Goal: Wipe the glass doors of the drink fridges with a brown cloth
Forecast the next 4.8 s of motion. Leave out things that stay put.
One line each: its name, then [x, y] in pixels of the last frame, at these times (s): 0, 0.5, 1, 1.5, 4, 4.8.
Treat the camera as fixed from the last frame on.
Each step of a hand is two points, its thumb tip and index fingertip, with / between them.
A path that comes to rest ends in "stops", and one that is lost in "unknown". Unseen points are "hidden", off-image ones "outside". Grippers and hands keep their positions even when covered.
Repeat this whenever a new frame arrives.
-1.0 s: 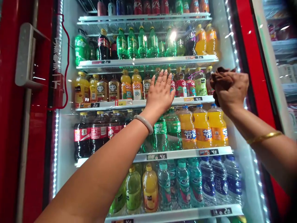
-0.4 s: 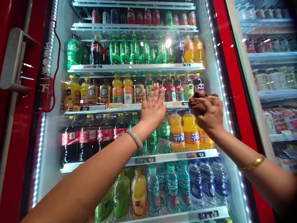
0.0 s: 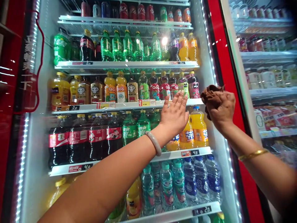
brown cloth: [213, 98] [217, 115] [206, 122] [202, 129] [161, 132] [153, 153]
left hand: [188, 113]/[188, 97] [191, 119]/[194, 103] [190, 119]/[194, 104] [186, 128]/[190, 113] [146, 148]/[147, 131] [141, 161]/[136, 141]
right hand: [204, 101]/[208, 93] [208, 118]/[215, 110] [199, 127]/[203, 118] [195, 135]/[198, 125] [156, 140]/[157, 131] [145, 160]/[145, 153]

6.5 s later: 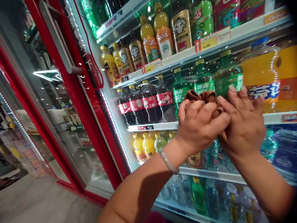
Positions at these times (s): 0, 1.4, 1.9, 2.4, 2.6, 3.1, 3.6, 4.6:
brown cloth: [202, 104] [177, 115] [181, 135] [172, 141] [182, 146] [180, 153] [164, 149] [168, 153]
left hand: [222, 124]/[226, 119] [193, 124]/[192, 118] [193, 148]/[189, 140] [181, 151]/[178, 145] [186, 157]/[187, 153] [187, 165]/[187, 160] [171, 156]/[171, 152] [178, 163]/[172, 155]
right hand: [219, 115]/[221, 95] [208, 128]/[206, 111] [204, 147]/[203, 133] [201, 151]/[200, 137] [198, 156]/[194, 144] [195, 159]/[189, 149] [196, 160]/[186, 151] [194, 160]/[186, 150]

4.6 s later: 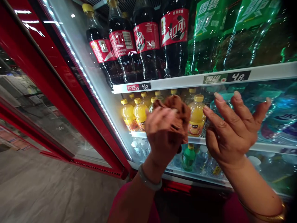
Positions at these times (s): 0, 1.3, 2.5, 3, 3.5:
brown cloth: [173, 116] [176, 112] [195, 128] [189, 130] [182, 127]
left hand: [185, 129]/[182, 117] [191, 131]/[190, 121] [198, 140]/[201, 135] [194, 144]/[197, 140] [186, 139]/[188, 136]
right hand: [208, 125]/[205, 109] [206, 124]/[218, 99] [200, 126]/[218, 104] unknown

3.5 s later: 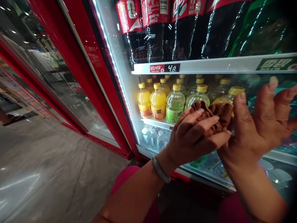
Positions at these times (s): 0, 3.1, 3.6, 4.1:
brown cloth: [213, 119] [189, 110] [170, 103] [162, 101]
left hand: [214, 134]/[221, 130] [189, 125]/[195, 120] [173, 120]/[176, 112] [156, 115]/[155, 89]
right hand: [223, 116]/[242, 96] [195, 118]/[206, 99] [179, 121]/[184, 99] [158, 127]/[157, 110]

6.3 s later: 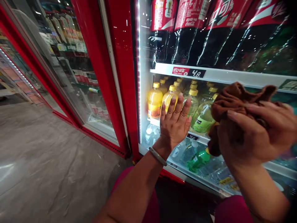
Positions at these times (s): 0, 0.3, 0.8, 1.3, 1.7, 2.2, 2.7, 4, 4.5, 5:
brown cloth: [239, 111] [220, 133] [243, 138] [283, 153] outside outside outside outside outside outside
left hand: [189, 117]/[189, 99] [202, 126]/[207, 107] [221, 134]/[226, 114] [253, 143]/[274, 123] [273, 161]/outside [291, 161]/outside [288, 167]/outside outside outside [286, 187]/outside
right hand: [216, 123]/[225, 118] [209, 139]/[209, 138] [233, 144]/[235, 145] [270, 159]/[274, 160] [294, 156]/outside outside outside outside outside outside

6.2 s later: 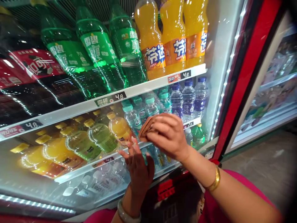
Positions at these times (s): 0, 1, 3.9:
brown cloth: [153, 127] [161, 125] hidden
left hand: [147, 153]/[136, 145] [140, 155]/[130, 143] [154, 159]/[149, 142]
right hand: [152, 136]/[151, 136] [159, 134]/[159, 131] unknown

